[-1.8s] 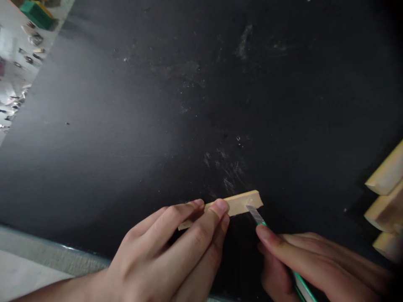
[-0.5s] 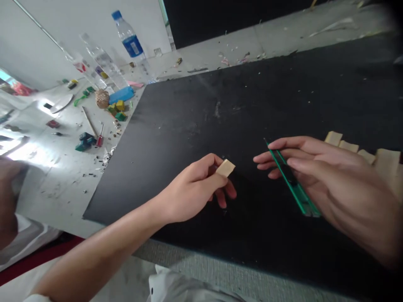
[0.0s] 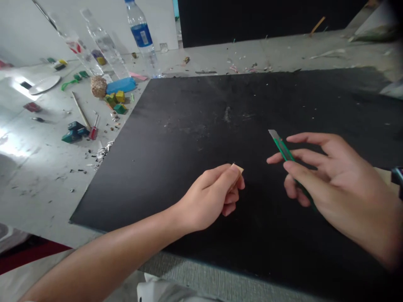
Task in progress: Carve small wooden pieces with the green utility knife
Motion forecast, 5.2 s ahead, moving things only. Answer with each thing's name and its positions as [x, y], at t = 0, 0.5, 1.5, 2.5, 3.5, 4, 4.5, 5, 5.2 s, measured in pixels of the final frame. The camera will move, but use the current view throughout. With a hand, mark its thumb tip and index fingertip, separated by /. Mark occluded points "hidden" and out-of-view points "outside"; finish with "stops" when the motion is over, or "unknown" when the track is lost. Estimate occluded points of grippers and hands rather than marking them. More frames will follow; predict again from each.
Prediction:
small pale wooden strip: [238, 169] [242, 173] [245, 175] [241, 171] [240, 174] [234, 175] [229, 178] [228, 166] [229, 166]
green utility knife: [288, 157] [283, 162] [265, 180] [256, 168] [257, 178] [247, 175] [240, 178] [243, 175] [254, 162]
left hand: [242, 165]/[241, 189] [249, 173]/[255, 184] [248, 175]/[241, 201] [245, 171]/[239, 207] [244, 180]/[243, 198] [239, 180]/[240, 195] [236, 179]/[236, 198] [232, 168]/[228, 192] [234, 167]/[231, 187]
right hand: [282, 160]/[285, 143] [285, 161]/[276, 174] [263, 187]/[272, 205] [258, 175]/[267, 188] [257, 185]/[263, 197] [247, 183]/[260, 194] [242, 181]/[257, 194] [246, 178]/[260, 193] [255, 171]/[264, 184]

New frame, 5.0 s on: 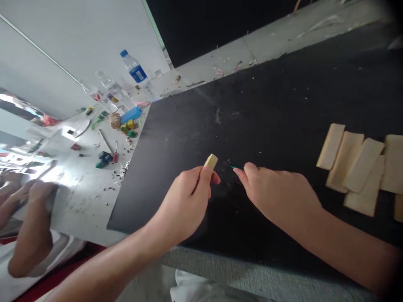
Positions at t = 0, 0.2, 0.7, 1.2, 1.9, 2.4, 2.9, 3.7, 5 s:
small pale wooden strip: [210, 163] [217, 162] [225, 161] [226, 164] [225, 162] [222, 162] [225, 162] [225, 157] [225, 163]
green utility knife: [236, 169] [243, 155] [239, 160] [237, 160] [241, 160] [239, 162] [234, 159] [247, 153] [240, 160]
left hand: [212, 164]/[216, 185] [219, 163]/[224, 181] [226, 167]/[227, 181] [224, 171]/[224, 185] [224, 169]/[224, 180] [226, 166]/[224, 183] [225, 170]/[219, 191] [225, 159]/[231, 177] [223, 161]/[223, 185]
right hand: [239, 171]/[256, 182] [245, 162]/[259, 174] [239, 164]/[256, 175] [240, 164]/[257, 176] [240, 165]/[255, 175] [238, 167]/[254, 175] [237, 165]/[255, 177] [246, 160]/[256, 170] [236, 165]/[253, 174]

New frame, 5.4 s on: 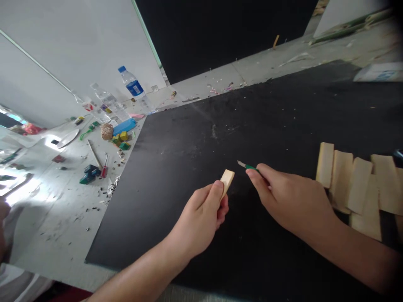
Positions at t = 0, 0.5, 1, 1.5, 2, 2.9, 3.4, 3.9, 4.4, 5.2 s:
small pale wooden strip: [226, 181] [227, 186] [225, 181] [224, 183] [227, 181] [242, 193] [227, 182] [225, 184] [221, 181] [224, 173]
green utility knife: [251, 169] [248, 183] [239, 182] [239, 183] [246, 177] [244, 171] [243, 184] [237, 183] [239, 176] [241, 175]
left hand: [225, 180]/[227, 208] [223, 182]/[231, 202] [229, 183]/[226, 207] [228, 186]/[224, 211] [229, 185]/[226, 208] [242, 199]/[241, 226] [228, 186]/[229, 209] [227, 186]/[229, 210] [224, 187]/[227, 213] [225, 182]/[230, 200]
right hand: [247, 174]/[264, 187] [243, 188]/[261, 200] [237, 186]/[255, 199] [240, 187]/[251, 192] [245, 186]/[257, 194] [247, 178]/[257, 188] [243, 190]/[254, 200] [239, 188]/[252, 196] [242, 180]/[254, 191] [242, 186]/[251, 193]

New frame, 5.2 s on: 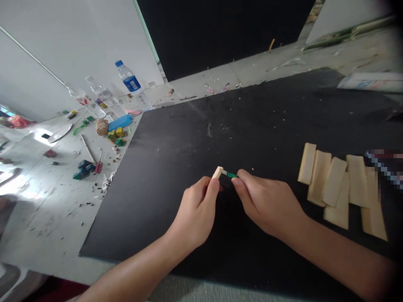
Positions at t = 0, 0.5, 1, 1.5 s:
left hand: [217, 181]/[221, 198] [216, 186]/[214, 208] [214, 183]/[212, 208] [219, 185]/[214, 202]

